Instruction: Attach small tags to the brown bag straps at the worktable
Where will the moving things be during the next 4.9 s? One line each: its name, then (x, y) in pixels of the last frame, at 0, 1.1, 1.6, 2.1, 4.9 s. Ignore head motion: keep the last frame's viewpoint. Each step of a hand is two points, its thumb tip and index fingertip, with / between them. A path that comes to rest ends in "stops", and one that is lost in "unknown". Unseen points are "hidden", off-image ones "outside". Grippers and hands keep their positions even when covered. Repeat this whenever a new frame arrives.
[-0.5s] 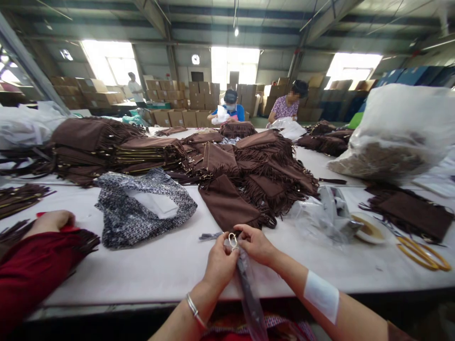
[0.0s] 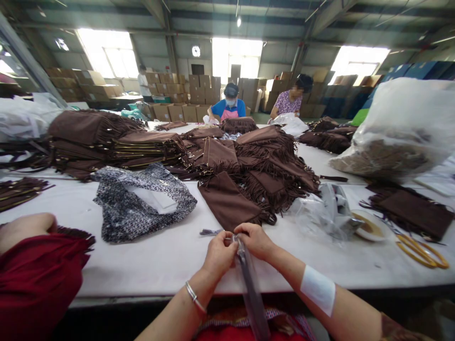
brown strap in clear plastic sleeve: (247, 278) (248, 272) (235, 281) (225, 263) (233, 251)
left hand: (238, 241)/(237, 238) (248, 250)/(244, 258) (241, 262)/(239, 260) unknown
right hand: (240, 235)/(233, 235) (241, 237)/(241, 242) (249, 242)/(242, 235) (233, 260)/(229, 263) (318, 236)/(314, 239)

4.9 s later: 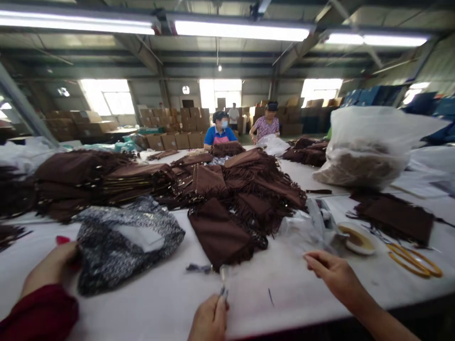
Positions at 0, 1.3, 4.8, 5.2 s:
brown fringed bag with wrist strap: hidden hidden (213, 188) (209, 199)
left hand: (229, 296)/(228, 316) (214, 303)/(214, 323) (225, 203)/(222, 209) (215, 228)/(213, 230)
right hand: (307, 259)/(305, 262) (222, 305)/(224, 313) (262, 264)/(258, 268) (245, 236)/(239, 234)

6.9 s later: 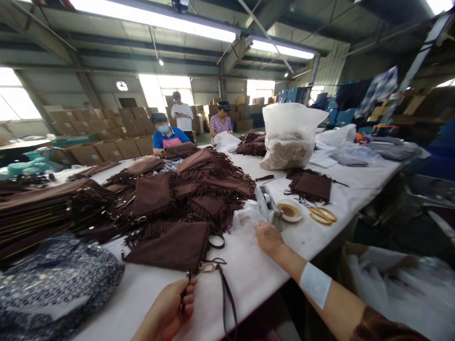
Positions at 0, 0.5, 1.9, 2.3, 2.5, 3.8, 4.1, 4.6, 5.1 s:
brown fringed bag with wrist strap: (173, 244) (172, 246) (167, 256) (170, 254) (171, 254) (171, 255) (170, 255) (167, 256) (166, 257)
small clear plastic sleeve: (253, 222) (239, 255) (206, 322) (203, 319) (206, 319) (202, 324) (200, 322) (199, 315) (198, 317)
left hand: (192, 279)/(194, 281) (189, 275)/(192, 284) (184, 303)/(183, 306) (183, 297)/(190, 302) (188, 299)/(193, 296) (191, 289)/(187, 298) (192, 289)/(189, 298) (182, 288)/(182, 299) (186, 282)/(183, 299)
right hand: (260, 232)/(258, 235) (234, 243)/(236, 251) (192, 305)/(205, 313) (191, 309)/(206, 315) (196, 307)/(210, 313) (194, 298)/(206, 307) (193, 301)/(204, 312) (194, 309)/(207, 316) (193, 314)/(207, 320)

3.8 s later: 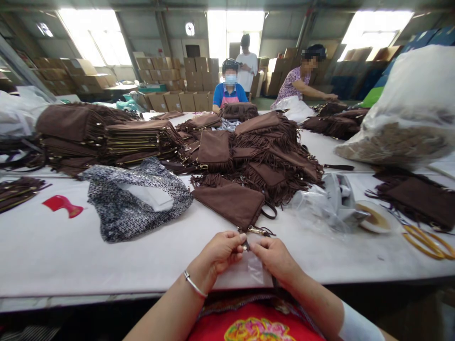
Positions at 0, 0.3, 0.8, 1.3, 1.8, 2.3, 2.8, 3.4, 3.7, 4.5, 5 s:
small clear plastic sleeve: (255, 265) (254, 263) (253, 258) (251, 259) (251, 261) (250, 259) (248, 265) (243, 253) (243, 249) (239, 256) (232, 239)
left hand: (248, 236)/(242, 241) (249, 237)/(244, 241) (246, 233)/(239, 239) (250, 230)/(241, 240) (251, 233)/(242, 242) (241, 224)/(237, 236) (244, 225)/(236, 234) (240, 227)/(236, 235) (242, 226)/(235, 236) (238, 241)/(237, 245) (224, 237)/(227, 242)
right hand: (251, 244)/(259, 256) (249, 246)/(257, 258) (250, 251)/(260, 263) (246, 254)/(259, 265) (244, 246)/(254, 261) (241, 245)/(242, 257) (243, 239)/(245, 253) (244, 241)/(245, 245) (244, 236)/(244, 238) (241, 239)/(243, 243) (241, 235)/(237, 236)

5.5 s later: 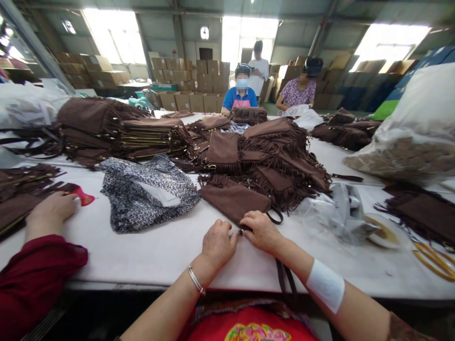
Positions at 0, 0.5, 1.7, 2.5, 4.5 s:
small clear plastic sleeve: (234, 234) (237, 237) (238, 238) (238, 237) (236, 247)
left hand: (235, 232)/(231, 232) (237, 240)/(233, 242) (237, 231)/(240, 233) (240, 240)/(236, 236) (244, 234)/(245, 250)

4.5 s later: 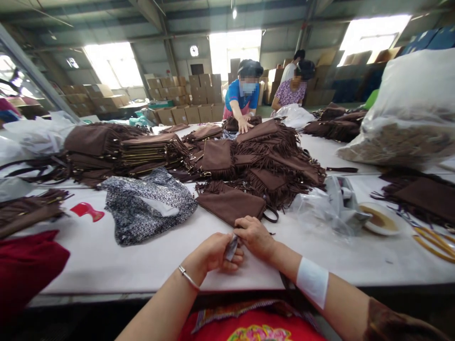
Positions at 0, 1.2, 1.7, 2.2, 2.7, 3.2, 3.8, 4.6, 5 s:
small clear plastic sleeve: (231, 248) hidden hidden hidden (235, 239) (235, 241) stops

